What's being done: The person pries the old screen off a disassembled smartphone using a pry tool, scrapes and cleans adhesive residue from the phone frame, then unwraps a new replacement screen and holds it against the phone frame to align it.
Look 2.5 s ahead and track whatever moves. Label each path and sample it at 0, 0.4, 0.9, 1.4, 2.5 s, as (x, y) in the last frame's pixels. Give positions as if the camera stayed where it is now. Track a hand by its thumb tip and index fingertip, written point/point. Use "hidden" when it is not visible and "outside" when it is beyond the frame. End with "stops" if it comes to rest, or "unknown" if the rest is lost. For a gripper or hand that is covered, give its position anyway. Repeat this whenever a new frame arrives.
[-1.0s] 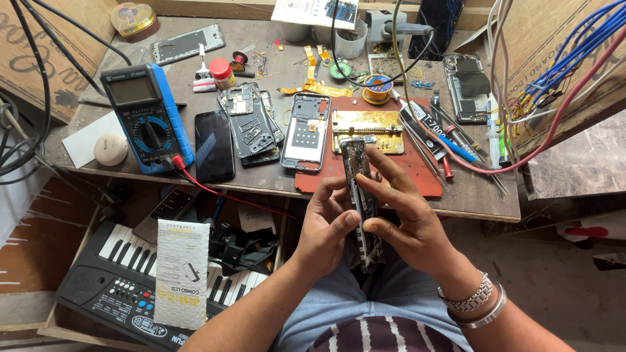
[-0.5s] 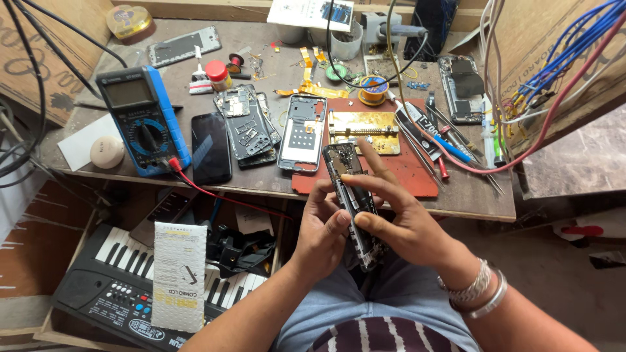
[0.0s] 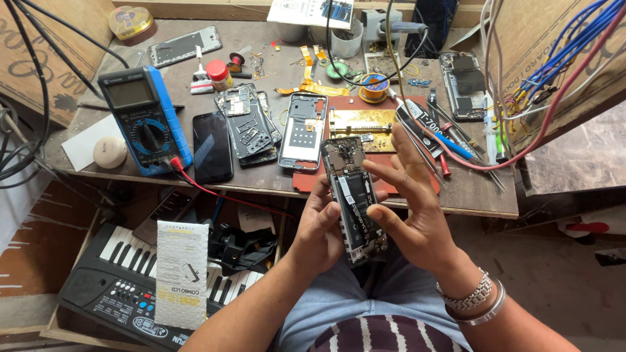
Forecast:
right hand: (367, 214)/(365, 164) (356, 219)/(354, 175) (353, 215)/(347, 171) (365, 208)/(364, 170) (368, 199)/(358, 169)

